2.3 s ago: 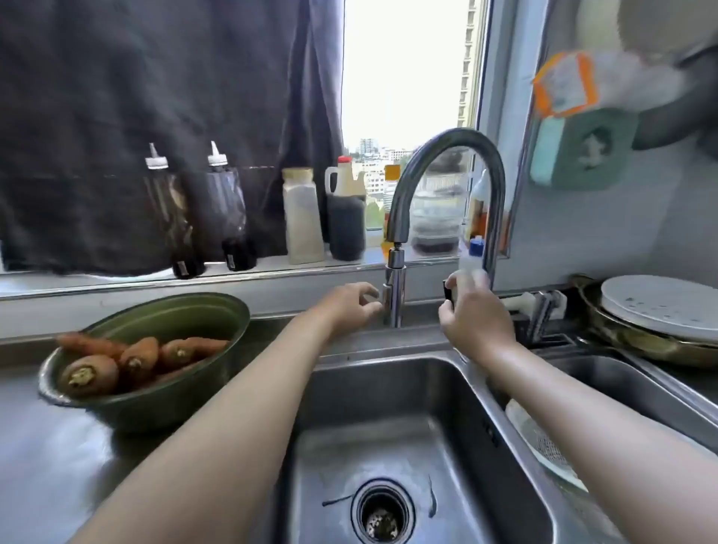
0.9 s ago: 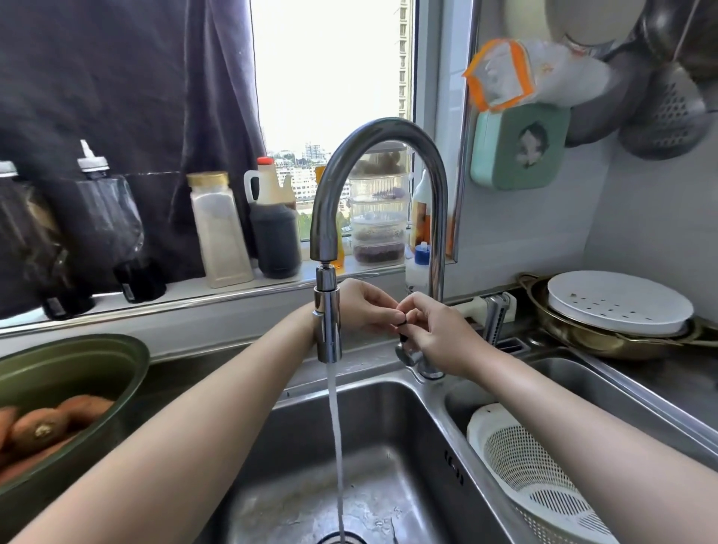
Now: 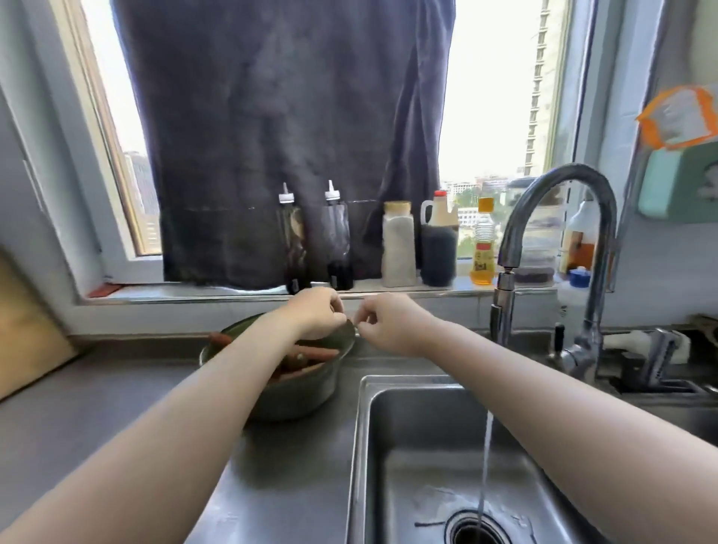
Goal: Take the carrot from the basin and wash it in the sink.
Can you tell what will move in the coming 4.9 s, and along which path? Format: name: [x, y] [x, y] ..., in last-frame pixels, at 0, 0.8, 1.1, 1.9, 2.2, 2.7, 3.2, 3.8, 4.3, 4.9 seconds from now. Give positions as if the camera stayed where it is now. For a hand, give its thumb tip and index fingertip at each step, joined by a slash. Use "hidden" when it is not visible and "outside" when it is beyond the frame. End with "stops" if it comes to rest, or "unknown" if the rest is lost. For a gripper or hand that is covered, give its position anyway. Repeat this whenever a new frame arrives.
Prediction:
large orange carrot: hidden [249, 368] [266, 308] [456, 445] [474, 454] [484, 460] [491, 453] [477, 426] [507, 465] [504, 457]
left hand: [344, 316]/[345, 316] [221, 341]/[234, 330] [256, 310]/[266, 299] [500, 452]/[490, 432] [508, 433]/[508, 433] [505, 430]/[483, 409] [483, 403]/[484, 397] [479, 396]/[481, 399] [488, 406]/[485, 390] [484, 392]/[490, 392]
right hand: [360, 325]/[357, 332] [245, 372]/[220, 349] [263, 303]/[268, 282] [486, 410]/[490, 408] [492, 401]/[496, 396] [477, 397]/[464, 400] [488, 395]/[463, 408] [479, 407]/[467, 399] [505, 387]/[483, 393] [500, 388]/[477, 426]

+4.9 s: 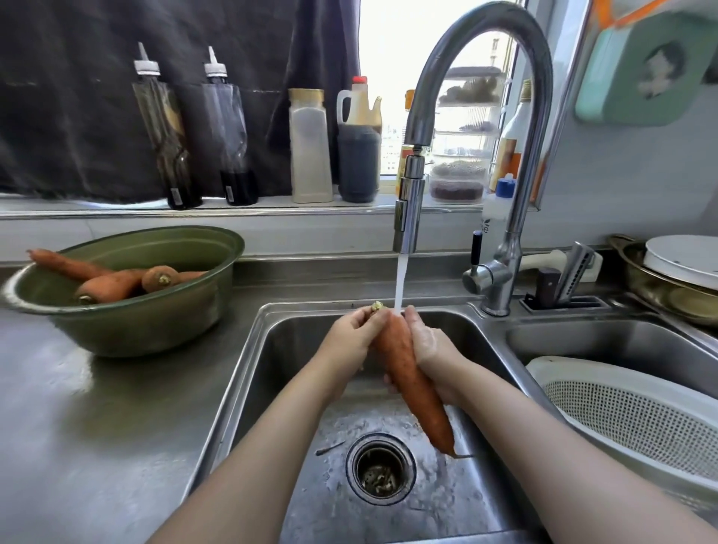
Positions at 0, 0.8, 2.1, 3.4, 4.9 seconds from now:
large orange carrot: [412, 379] [383, 345] [388, 346] [384, 359] [388, 395]
left hand: [387, 309]/[395, 311] [368, 302]/[348, 304] [375, 314]/[381, 325] [376, 334]/[362, 322] [401, 357]/[402, 359]
right hand: [405, 304]/[379, 348] [375, 347]/[378, 352] [385, 340]/[403, 347] [383, 363]/[384, 368] [379, 311]/[378, 324]

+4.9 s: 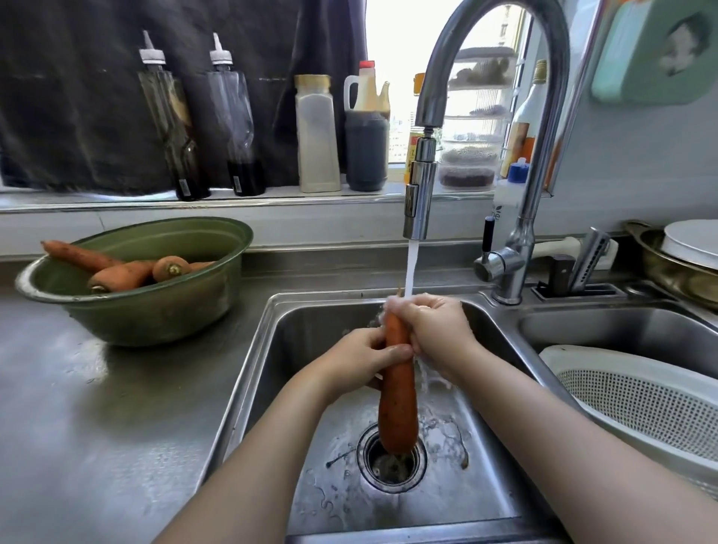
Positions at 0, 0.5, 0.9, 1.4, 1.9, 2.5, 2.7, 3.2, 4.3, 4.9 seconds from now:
large orange carrot: [398, 384] [393, 369] [403, 376] [417, 382] [430, 369] [416, 377] [426, 366] [394, 358] [371, 350] [376, 347]
left hand: [411, 346]/[412, 348] [415, 364]/[419, 352] [402, 329]/[404, 322] [382, 295]/[395, 318] [400, 296]/[401, 297] [392, 291]/[400, 297] [388, 304]/[401, 292] [402, 352]/[403, 354] [394, 348]/[384, 353] [401, 343]/[390, 349]
right hand: [389, 300]/[388, 312] [409, 307]/[399, 314] [400, 313]/[388, 339] [389, 336]/[382, 357] [397, 305]/[389, 333] [384, 327]/[377, 340] [403, 294]/[389, 334] [407, 294]/[391, 293] [390, 319]/[396, 308] [396, 299]/[394, 306]

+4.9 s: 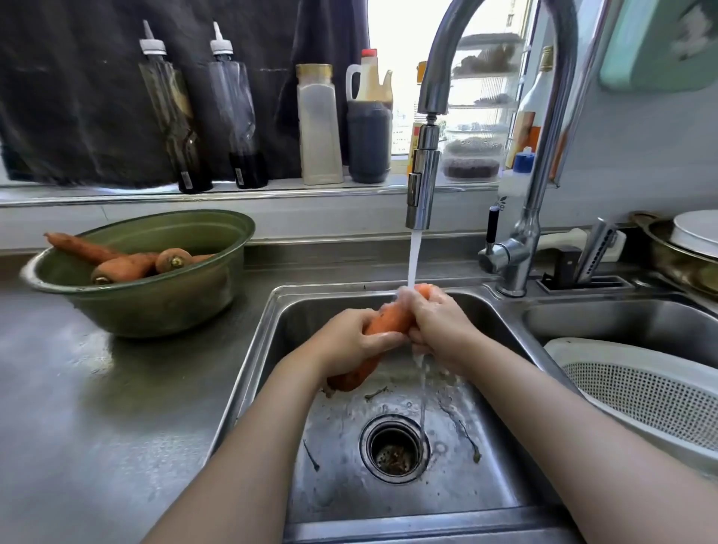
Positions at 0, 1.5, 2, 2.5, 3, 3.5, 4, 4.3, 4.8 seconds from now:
large orange carrot: [379, 339] [378, 324] [376, 342] [388, 345] [387, 350] [381, 360] [387, 362] [385, 368] [359, 356]
left hand: [404, 335]/[392, 341] [395, 332]/[386, 314] [391, 322]/[392, 333] [396, 317]/[396, 325] [402, 334]/[366, 310] [397, 339]/[370, 323] [395, 340]/[380, 325] [393, 345]/[393, 339] [395, 363]/[377, 338]
right hand: [399, 290]/[397, 298] [403, 319]/[406, 304] [405, 316]/[403, 307] [398, 300]/[388, 309] [392, 310]/[390, 312] [388, 315]/[384, 313] [398, 309]/[386, 304] [401, 317]/[385, 317] [405, 320]/[395, 312]

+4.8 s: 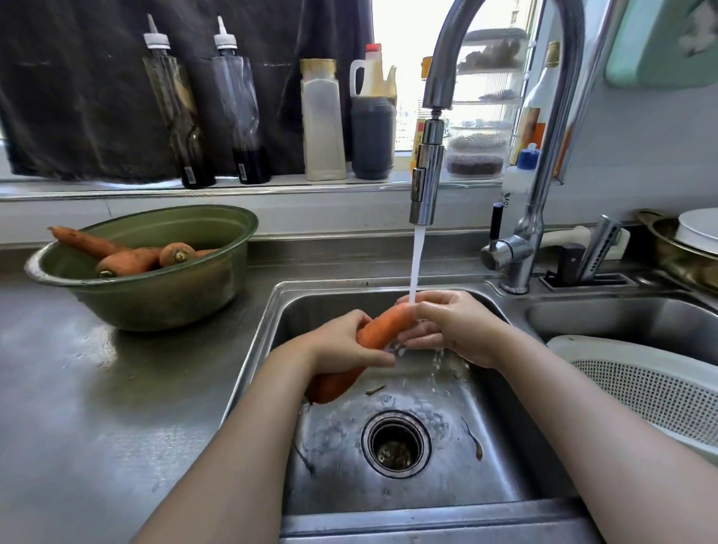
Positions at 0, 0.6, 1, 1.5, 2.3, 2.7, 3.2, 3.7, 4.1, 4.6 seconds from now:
large orange carrot: [361, 351] [368, 339] [370, 327] [382, 332] [382, 321] [393, 324] [395, 322] [386, 320] [381, 323] [389, 328]
left hand: [397, 358]/[379, 333] [397, 351]/[391, 331] [395, 345]/[385, 315] [416, 340]/[393, 313] [386, 343]/[376, 306] [389, 346]/[389, 307] [384, 340]/[383, 297] [374, 336]/[378, 292] [361, 337]/[368, 300] [373, 342]/[375, 309]
right hand: [408, 316]/[398, 308] [405, 321]/[403, 317] [414, 315]/[404, 309] [404, 291]/[407, 294] [415, 317]/[409, 313] [394, 322]/[406, 328] [408, 316]/[407, 330] [400, 330]/[398, 322] [390, 332]/[400, 335] [406, 320]/[402, 330]

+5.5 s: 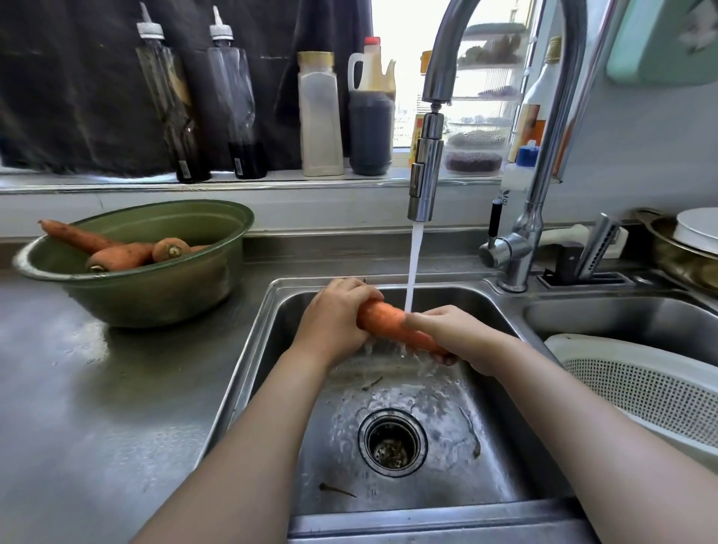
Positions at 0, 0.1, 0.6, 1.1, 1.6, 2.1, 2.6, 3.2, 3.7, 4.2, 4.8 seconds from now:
large orange carrot: [393, 324] [394, 324] [394, 323] [397, 323] [395, 326] [390, 346] [410, 350] [391, 328] [386, 330] [401, 326] [403, 312]
left hand: [372, 334]/[381, 295] [375, 333]/[384, 294] [376, 334]/[382, 295] [376, 328]/[380, 294] [373, 334]/[379, 297] [412, 375]/[399, 362] [431, 342]/[423, 350] [383, 333]/[386, 315] [366, 310]/[373, 330] [358, 270]/[375, 299] [388, 293]/[378, 278]
right hand: [400, 324]/[407, 345] [396, 320]/[407, 340] [392, 321]/[401, 340] [404, 312]/[410, 332] [413, 312]/[412, 325] [406, 275]/[401, 289] [436, 266]/[419, 288] [445, 276]/[428, 294] [411, 310]/[406, 308] [389, 309]/[395, 339] [405, 283]/[389, 325]

